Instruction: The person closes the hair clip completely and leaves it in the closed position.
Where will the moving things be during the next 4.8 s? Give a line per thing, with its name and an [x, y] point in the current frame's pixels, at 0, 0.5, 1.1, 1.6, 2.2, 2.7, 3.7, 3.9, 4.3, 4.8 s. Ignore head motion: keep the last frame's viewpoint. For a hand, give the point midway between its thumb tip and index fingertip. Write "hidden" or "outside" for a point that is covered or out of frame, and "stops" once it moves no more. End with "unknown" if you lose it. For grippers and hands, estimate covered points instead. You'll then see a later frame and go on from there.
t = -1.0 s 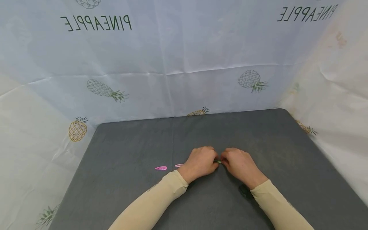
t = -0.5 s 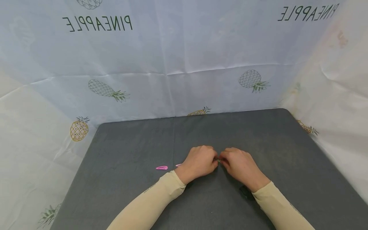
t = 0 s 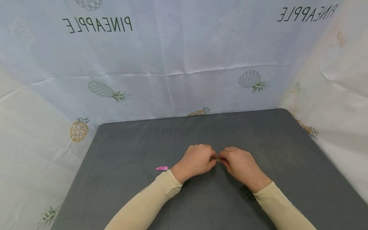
left hand: [217, 162] [215, 164] [217, 165] [217, 165] [217, 165] [216, 167] [217, 169] [217, 169] [218, 168] [216, 166]

